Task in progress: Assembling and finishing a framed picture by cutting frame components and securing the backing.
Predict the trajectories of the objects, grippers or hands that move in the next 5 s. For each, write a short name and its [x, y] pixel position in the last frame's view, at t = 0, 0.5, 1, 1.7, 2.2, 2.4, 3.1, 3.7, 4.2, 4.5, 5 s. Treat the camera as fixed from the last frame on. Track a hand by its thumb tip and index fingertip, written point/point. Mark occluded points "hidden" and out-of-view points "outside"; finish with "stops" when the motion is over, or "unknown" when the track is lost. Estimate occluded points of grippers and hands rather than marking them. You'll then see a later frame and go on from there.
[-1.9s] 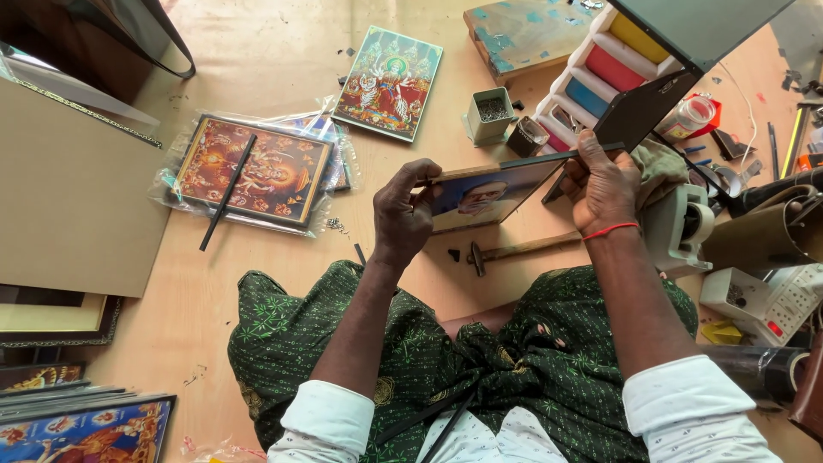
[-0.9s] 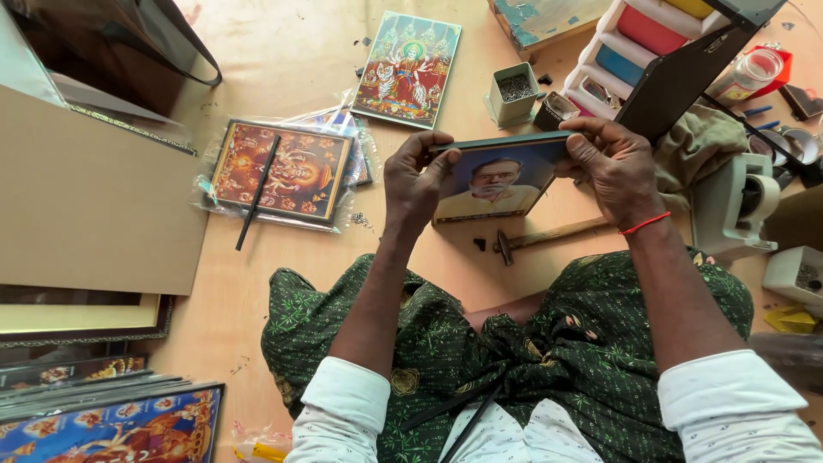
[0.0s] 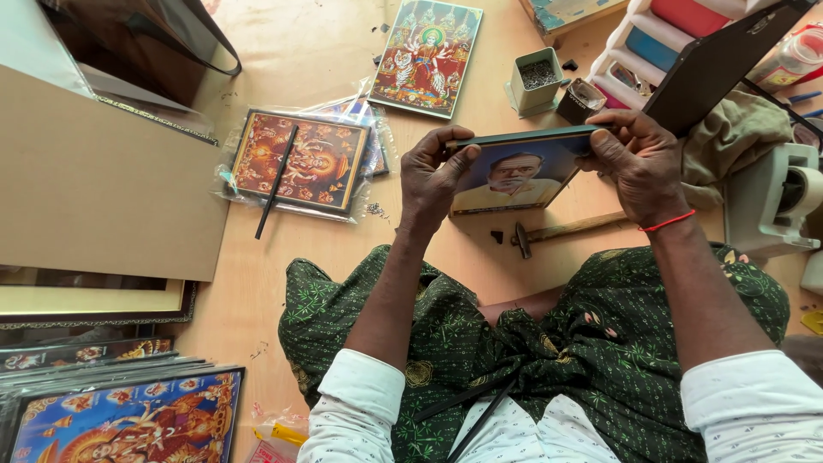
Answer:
framed portrait of a man: [517, 171] [519, 174] [514, 177] [502, 180] [505, 181] [500, 178] [514, 177] [540, 176] [548, 174] [547, 177] [539, 177]
hammer with wooden handle: [572, 228] [572, 228] [572, 228] [572, 228] [572, 228] [572, 228] [572, 228] [572, 228] [572, 228] [575, 233] [653, 150]
long black edging strip: [527, 135] [525, 139] [526, 141] [512, 150] [516, 152] [511, 150] [522, 152] [534, 151] stops
left hand: [476, 151]/[470, 135] [474, 154]/[469, 138] [449, 174]/[437, 125] [374, 222]/[378, 217] [376, 226]/[383, 225] [375, 225]/[380, 227] [344, 165]/[340, 159] [527, 153]/[520, 145] [529, 144]/[526, 143] [533, 147]/[530, 144] [528, 151]/[522, 144]
right hand: [598, 134]/[592, 123] [594, 140]/[592, 125] [586, 140]/[589, 134] [574, 149]/[580, 145] [573, 147]/[577, 145] [570, 152]/[573, 147] [584, 149]/[586, 144] [582, 156]/[582, 143] [589, 222]/[579, 212] [589, 237]/[570, 227] [713, 212]/[691, 156]

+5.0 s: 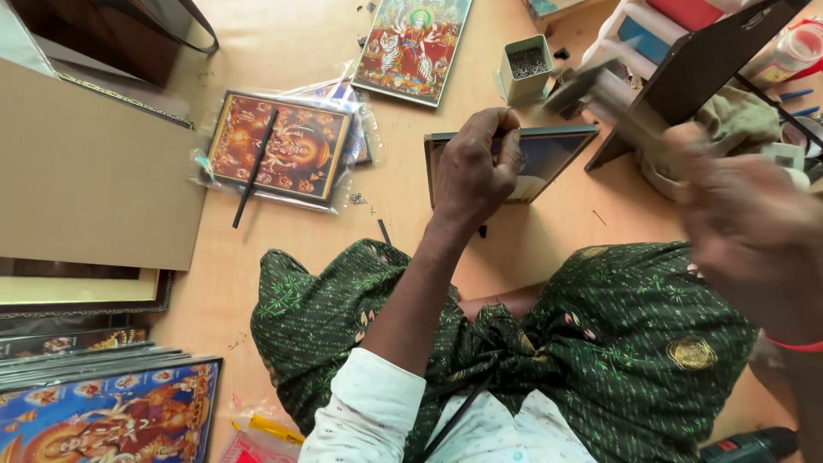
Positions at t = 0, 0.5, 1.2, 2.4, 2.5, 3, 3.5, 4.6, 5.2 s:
framed portrait of a man: [527, 162] [520, 166] [523, 167] [533, 169] [539, 164] [511, 164] [510, 158] [531, 177] [526, 178]
hammer with wooden handle: [643, 135] [611, 147] [609, 154] [608, 405] [597, 393] stops
long black edging strip: [525, 131] [517, 136] [516, 136] [530, 158] [536, 158] [522, 178] [519, 168] [526, 162] [524, 161]
black plastic corner piece: hidden hidden hidden [576, 115] [576, 115] hidden hidden [609, 159] [594, 160]
left hand: [516, 134]/[511, 127] [509, 138]/[504, 130] [508, 146]/[491, 98] [519, 167]/[517, 148] [519, 167]/[516, 151] [510, 185]/[504, 168] [514, 180]/[508, 155] [513, 167]/[511, 152] [514, 169]/[513, 155]
right hand: [700, 199]/[680, 142] [634, 195]/[624, 145] [640, 203]/[634, 155] [657, 408]/[634, 391] [669, 320]/[656, 317] [555, 136]/[553, 127] [524, 132]/[533, 123] [622, 158]/[611, 136] [594, 165]/[596, 153]

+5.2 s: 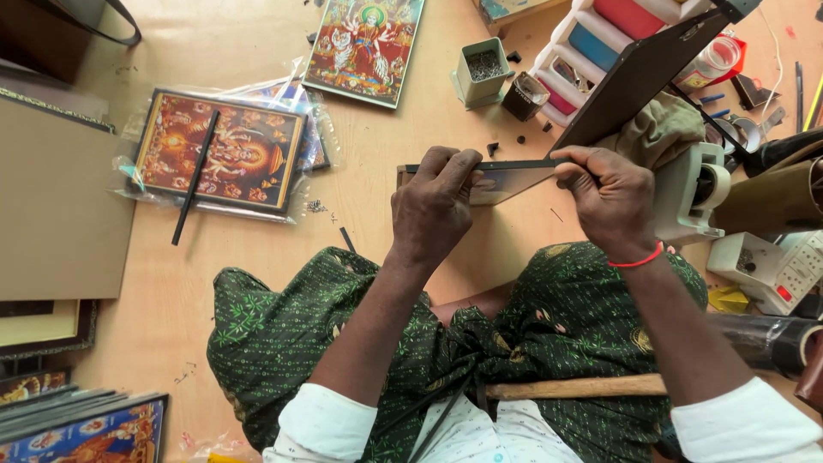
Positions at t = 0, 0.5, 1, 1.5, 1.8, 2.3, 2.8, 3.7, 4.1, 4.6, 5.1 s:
framed portrait of a man: [491, 181] [469, 183] [445, 190] [414, 195] [430, 179] stops
long black edging strip: [489, 165] [475, 156] [454, 152] [434, 148] [422, 145] [416, 157] [416, 165] stops
left hand: [480, 173]/[478, 159] [439, 165]/[435, 145] [396, 166]/[384, 139] [373, 185]/[382, 149] [301, 214]/[309, 214] [314, 227]/[319, 230] [317, 230]/[316, 234] [315, 215]/[318, 214] [304, 222]/[302, 222] [329, 195]/[332, 194] [336, 200]/[340, 205]
right hand: [555, 166]/[555, 155] [566, 118]/[564, 101] [397, 158]/[384, 144] [411, 172]/[381, 160] [437, 170]/[427, 131] [434, 177]/[428, 149] [438, 183]/[430, 155] [443, 170]/[428, 152] stops

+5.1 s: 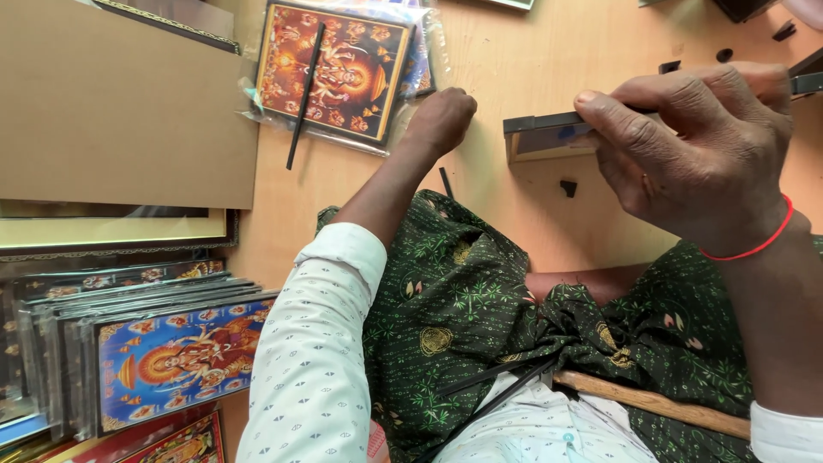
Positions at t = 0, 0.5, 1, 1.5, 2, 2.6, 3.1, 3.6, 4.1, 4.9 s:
framed portrait of a man: [581, 135] [585, 136] [595, 157] [592, 170] [611, 156] [611, 159] [608, 159] [616, 160] [606, 155] [620, 140]
hammer with wooden handle: [649, 403] [649, 403] [649, 403] [649, 403] [637, 385] [793, 230] [661, 198] [692, 199] [653, 194] [714, 175]
long black edging strip: [559, 120] [563, 122] [572, 163] [583, 178] [660, 165] [633, 162] [666, 165] [681, 165] [667, 157] [657, 137]
left hand: [456, 112]/[460, 117] [484, 111]/[471, 122] [456, 130]/[457, 137] [526, 123]/[532, 120] [528, 115]/[529, 105] [530, 128]/[533, 108] [533, 120]/[528, 104] [534, 121]/[529, 100] [529, 117]/[524, 97] [537, 111]/[546, 84]
right hand: [608, 125]/[584, 105] [617, 130]/[587, 106] [605, 144]/[591, 116] [608, 161]/[596, 125] [689, 426]/[687, 399] [812, 371]/outside [721, 306]/[730, 261] [724, 310]/[741, 259] [703, 302]/[717, 251] [738, 308]/[757, 258]

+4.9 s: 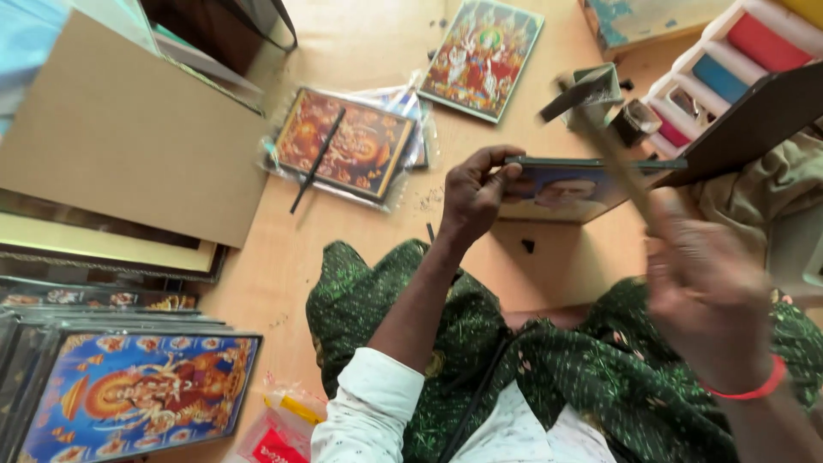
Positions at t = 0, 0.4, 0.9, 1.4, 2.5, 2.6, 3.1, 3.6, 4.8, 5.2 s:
framed portrait of a man: [566, 189] [568, 194] [556, 182] [556, 182] [589, 178] [580, 188] [547, 186] [545, 189] [549, 188] [540, 186]
hammer with wooden handle: [624, 174] [611, 203] [629, 192] [617, 189] [656, 194] [711, 208] outside [788, 215] outside outside
long black edging strip: [592, 162] [597, 167] [583, 149] [583, 149] [618, 154] [593, 154] [580, 152] [577, 157] [579, 156] [568, 155]
left hand: [516, 167]/[520, 153] [517, 170]/[523, 155] [458, 175]/[461, 164] [437, 198]/[440, 197] [580, 149]/[581, 144] [614, 149]/[612, 145] [669, 154]/[666, 154] [665, 161]/[661, 159] [652, 162]/[656, 154] [645, 166]/[651, 157]
right hand: [652, 250]/[653, 202] [639, 253]/[633, 207] [655, 268]/[661, 216] [639, 260]/[648, 211] [660, 263]/[678, 218] [693, 270]/[718, 225] [816, 298]/outside [797, 291]/outside outside [815, 290]/outside

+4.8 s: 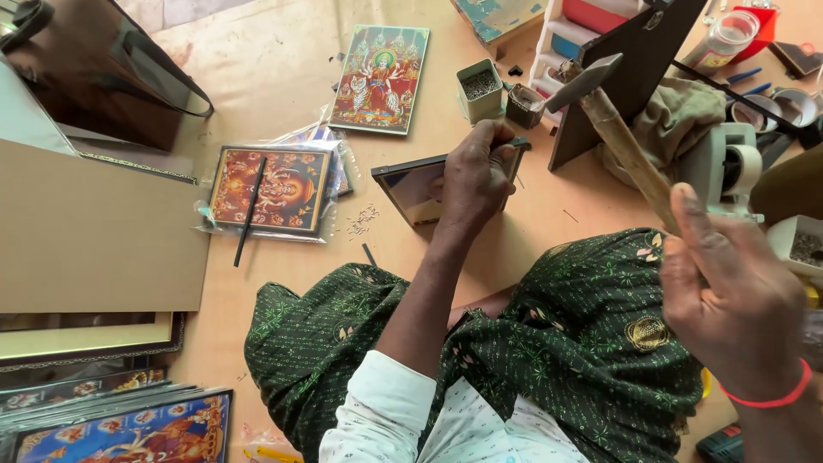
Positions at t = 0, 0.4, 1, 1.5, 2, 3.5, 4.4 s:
framed portrait of a man: [440, 190] [432, 190] [451, 194] [468, 180] [464, 189] [465, 199] hidden
hammer with wooden handle: [633, 157] [617, 154] [642, 321] [552, 405] stops
short black edging strip: [369, 255] [369, 255] [369, 255] [369, 255] [369, 255] hidden [405, 227]
left hand: [509, 146]/[510, 139] [505, 152]/[506, 143] [399, 200]/[372, 172] [450, 172]/[453, 168] [470, 246]/[461, 231] [376, 254]/[361, 254] [398, 232]/[395, 223]
right hand: [671, 241]/[683, 186] [657, 232]/[642, 183] [718, 366]/[700, 326] [615, 284]/[633, 230] [532, 173]/[532, 168] [520, 185]/[511, 179] unknown

